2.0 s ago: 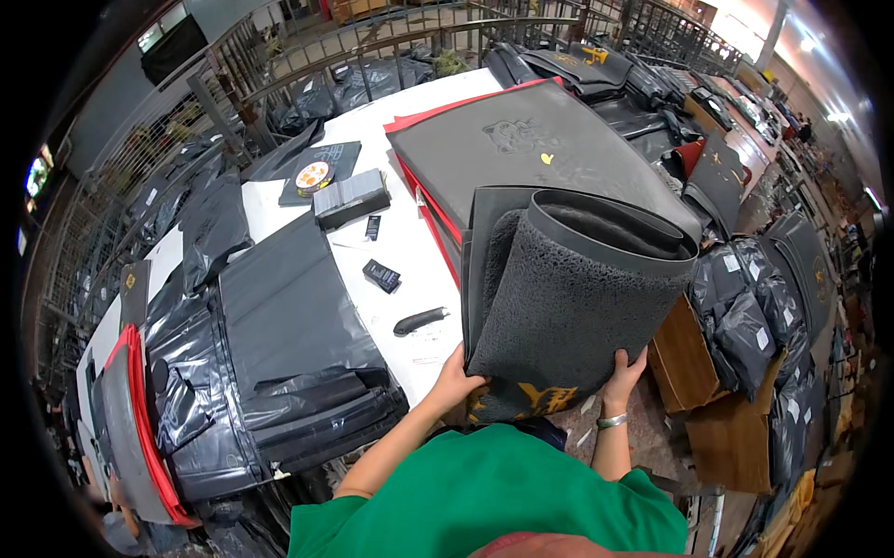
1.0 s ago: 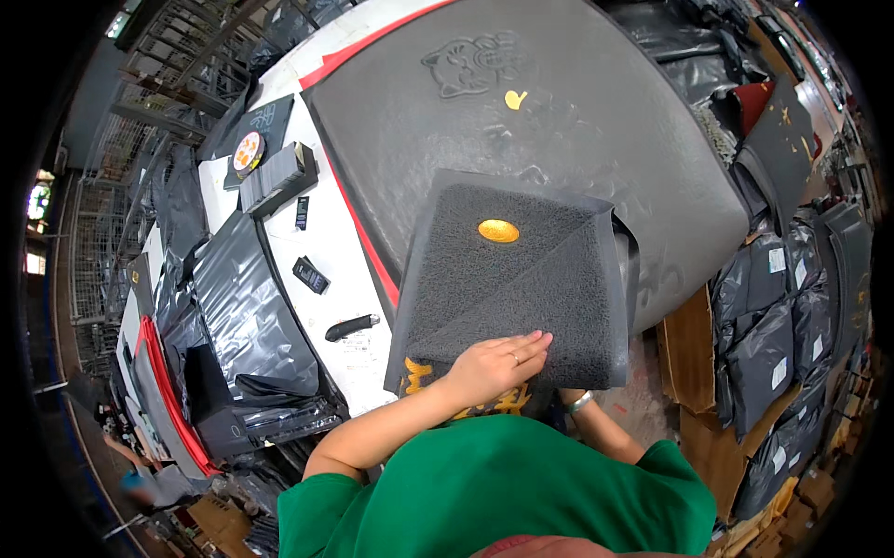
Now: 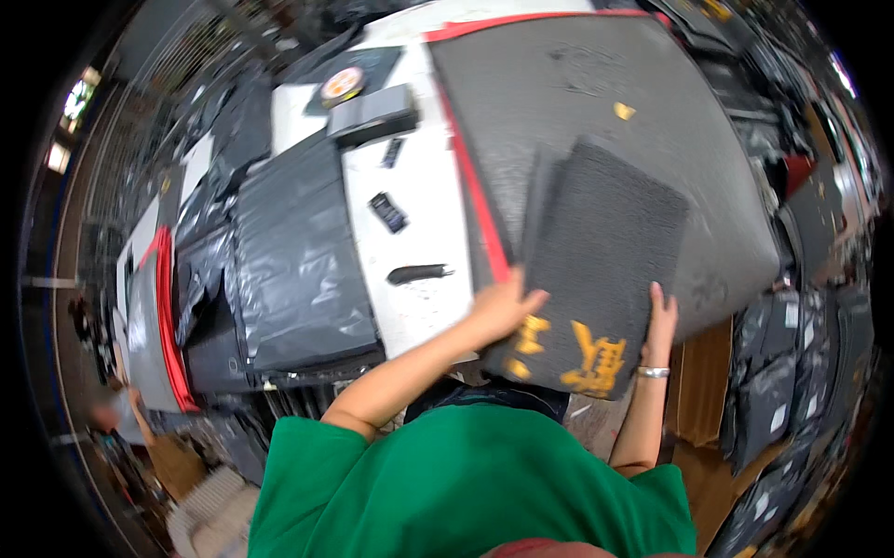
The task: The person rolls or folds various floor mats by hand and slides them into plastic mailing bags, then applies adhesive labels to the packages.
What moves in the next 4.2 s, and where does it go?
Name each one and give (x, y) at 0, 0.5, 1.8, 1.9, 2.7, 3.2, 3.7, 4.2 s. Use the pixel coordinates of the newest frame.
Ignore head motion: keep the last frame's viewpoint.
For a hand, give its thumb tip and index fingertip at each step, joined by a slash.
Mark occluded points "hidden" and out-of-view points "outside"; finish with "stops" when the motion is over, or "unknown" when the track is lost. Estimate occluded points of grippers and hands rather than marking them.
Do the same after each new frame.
dark gray floor mat with gold characters: (598, 265) (475, 350) (363, 361) (365, 359) (416, 383) (344, 363) hidden hidden
gray plastic mailing bag: (300, 258) (300, 258) (243, 272) (242, 271) (313, 321) (299, 268) (307, 299) (289, 278)
left hand: (544, 299)/(518, 278) (336, 366)/(341, 363) (248, 332)/(250, 318) (252, 326)/(253, 313) (322, 392)/(324, 377) (295, 361)/(308, 361) (296, 399)/(296, 387) (277, 380)/(276, 373)
right hand: (658, 288)/(658, 287) (484, 396)/(499, 379) (363, 368)/(378, 355) (359, 367)/(375, 352) (383, 324)/(394, 315) (356, 315)/(372, 316) (420, 366)/(423, 360) (384, 335)/(391, 340)

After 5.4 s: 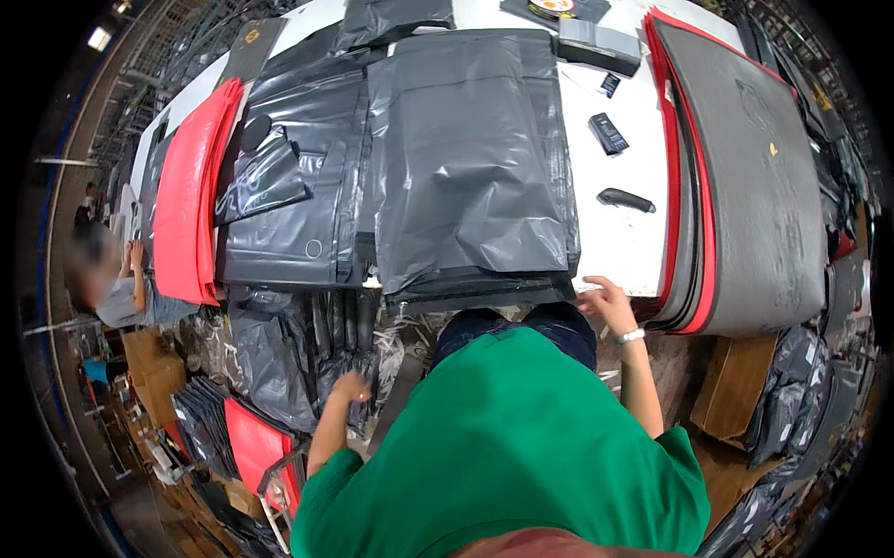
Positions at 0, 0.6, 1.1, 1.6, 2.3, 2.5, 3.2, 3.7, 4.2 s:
gray plastic mailing bag: (465, 170) (466, 170) (466, 179) (476, 171) (486, 176) stops
white shipping label: hidden hidden hidden hidden (543, 205) (527, 208) (522, 205) (481, 245) (606, 136)
left hand: (368, 382)/(366, 375) (378, 254)/(377, 251) (397, 261)/(386, 246) (435, 243)/(404, 218) (502, 269)/(513, 256) (509, 262)/(515, 261) (494, 255)/(500, 257) (485, 247)/(483, 251) (312, 294)/(317, 299)
right hand: (590, 293)/(585, 281) (582, 209)/(581, 210) (590, 205)/(588, 202) (600, 273)/(618, 252) (540, 257)/(537, 240) (531, 269)/(525, 251) (525, 268)/(520, 251) (502, 265)/(499, 254) (637, 150)/(623, 158)

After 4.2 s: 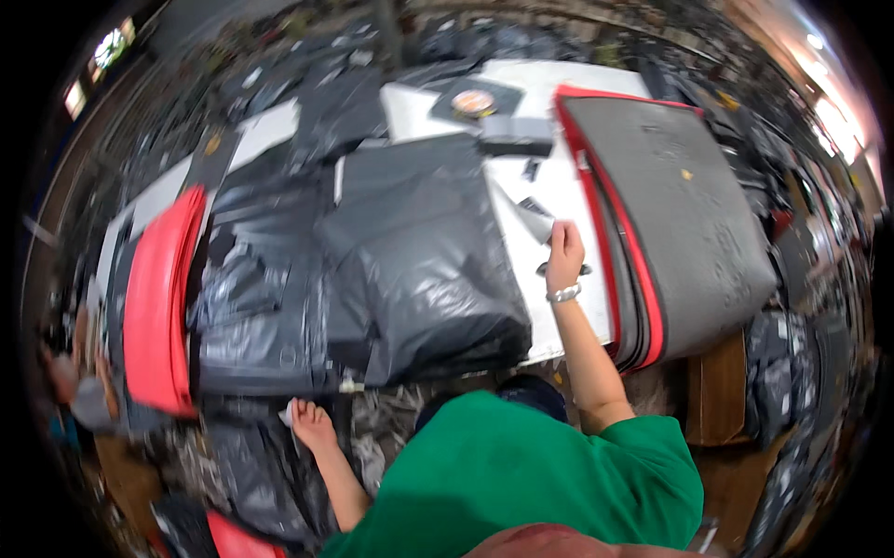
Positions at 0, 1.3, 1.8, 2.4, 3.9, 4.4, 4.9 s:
gray plastic mailing bag: (423, 279) outside hidden hidden hidden hidden hidden
white shipping label: (528, 218) outside hidden hidden hidden hidden hidden
small black card: (535, 215) (535, 215) (535, 215) (535, 215) (524, 210) (592, 167) (705, 249)
left hand: (292, 403)/(298, 408) (456, 127)/(466, 90) (472, 334)/(483, 324) (601, 371)/(609, 362) (536, 227)/(529, 222) (582, 173)/(582, 169) (675, 270)/(683, 255)
right hand: (556, 222)/(546, 232) (521, 59)/(516, 54) (610, 313)/(602, 312) (627, 359)/(666, 339) (662, 393)/(662, 393) (625, 383)/(621, 384) (626, 386)/(610, 390)

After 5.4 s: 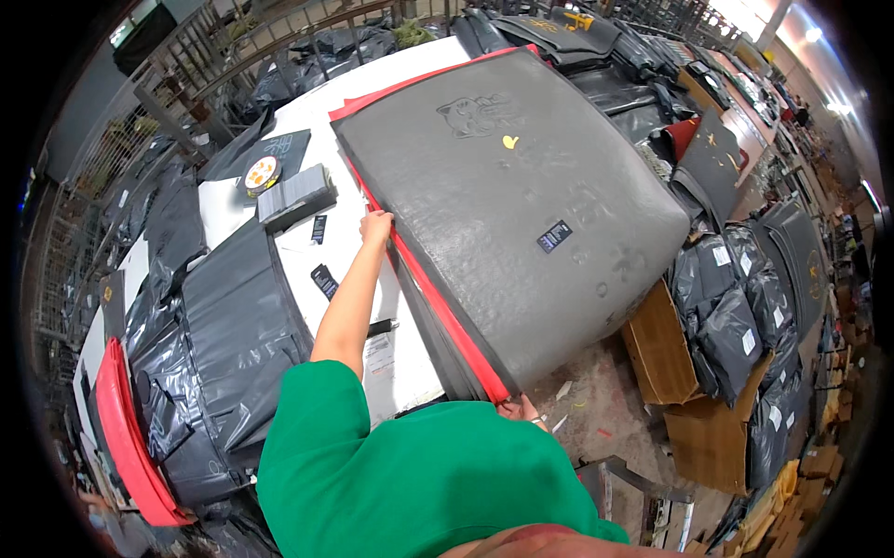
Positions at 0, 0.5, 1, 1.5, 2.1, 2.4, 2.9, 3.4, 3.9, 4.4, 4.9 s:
gray welcome mat with gold cat design: (514, 209) (529, 212) (595, 252) (530, 202) (543, 208) (545, 238) (520, 246) (527, 260) (529, 256) (521, 251) (524, 271)
small black card: (555, 236) (557, 236) (590, 273) hidden hidden hidden hidden hidden hidden hidden hidden
small orange oval sticker: hidden hidden hidden hidden (459, 308) (459, 308) (459, 308) (420, 379) hidden hidden hidden
left hand: (389, 216)/(383, 213) (388, 165)/(383, 167) (295, 182)/(313, 167) (512, 198)/(512, 169) (529, 264)/(533, 232) (577, 391)/(583, 353) (468, 333)/(472, 336) (419, 374)/(417, 382) (477, 278)/(470, 278) (458, 252)/(451, 256) (454, 279)/(437, 283)
right hand: (520, 391)/(497, 401) (609, 401)/(599, 404) (734, 465)/(729, 450) (666, 296)/(661, 294) (668, 353)/(667, 350) (714, 221)/(712, 226) (533, 314)/(533, 292) (610, 344)/(614, 330) (619, 330)/(620, 320) (479, 291)/(482, 272) (564, 334)/(581, 322)

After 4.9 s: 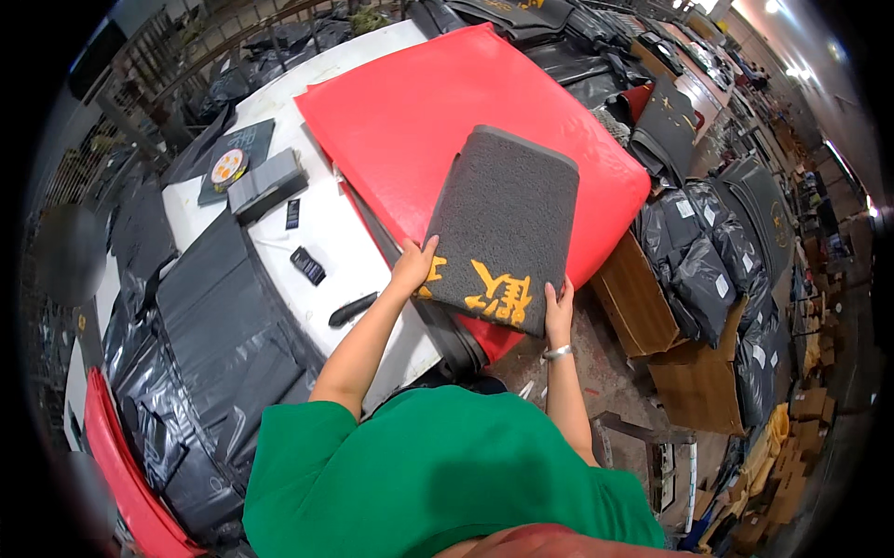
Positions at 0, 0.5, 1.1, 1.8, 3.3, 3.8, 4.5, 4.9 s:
gray welcome mat with gold cat design: (503, 230) (513, 333) (405, 422) (402, 418) (339, 464) (287, 468) stops
gray plastic mailing bag: (230, 328) (230, 328) (230, 328) (213, 366) (226, 400) (213, 396) (212, 384) (211, 364)
left hand: (435, 244)/(417, 252) (514, 405)/(488, 375) (252, 385)/(262, 390) (275, 461)/(269, 454) (268, 466)/(225, 460) (277, 436)/(278, 441) (254, 465)/(253, 458) (261, 453)/(254, 444)
right hand: (548, 287)/(562, 275) (549, 305)/(549, 293) (457, 415)/(463, 399) (460, 436)/(469, 418) (363, 413)/(378, 389) (291, 358)/(309, 339) (314, 385)/(318, 382) (309, 349)/(309, 340)

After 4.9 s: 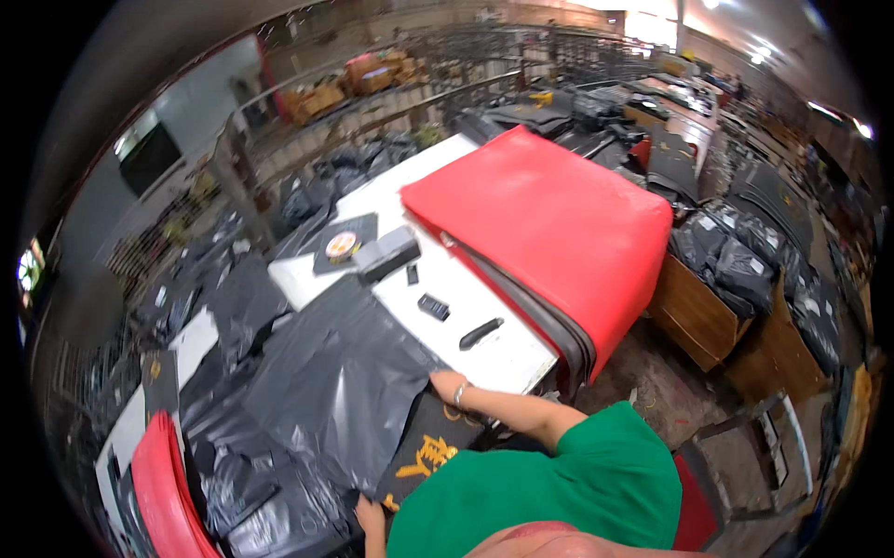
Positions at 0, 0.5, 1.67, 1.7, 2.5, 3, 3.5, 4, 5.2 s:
gray plastic mailing bag: (342, 391) (369, 406) (364, 413) (364, 416) (359, 414) (370, 416) (367, 410) (367, 410) (354, 419)
white shipping label: (497, 352) (497, 352) (497, 352) (497, 352) (497, 352) (497, 352) (497, 352) (516, 370) (406, 453)
left hand: (375, 498)/(367, 491) (402, 513)/(395, 511) (471, 445)/(461, 440) (476, 438)/(465, 433) (374, 508)/(380, 486) (378, 507)/(389, 519) (373, 467)/(333, 470) (368, 471)/(333, 469) (420, 455)/(420, 455)
right hand: (436, 384)/(435, 379) (491, 417)/(487, 410) (490, 442)/(489, 445) (489, 443)/(487, 446) (479, 415)/(459, 428) (450, 387)/(463, 391) (445, 380)/(441, 373) (535, 383)/(527, 379) (429, 453)/(417, 444)

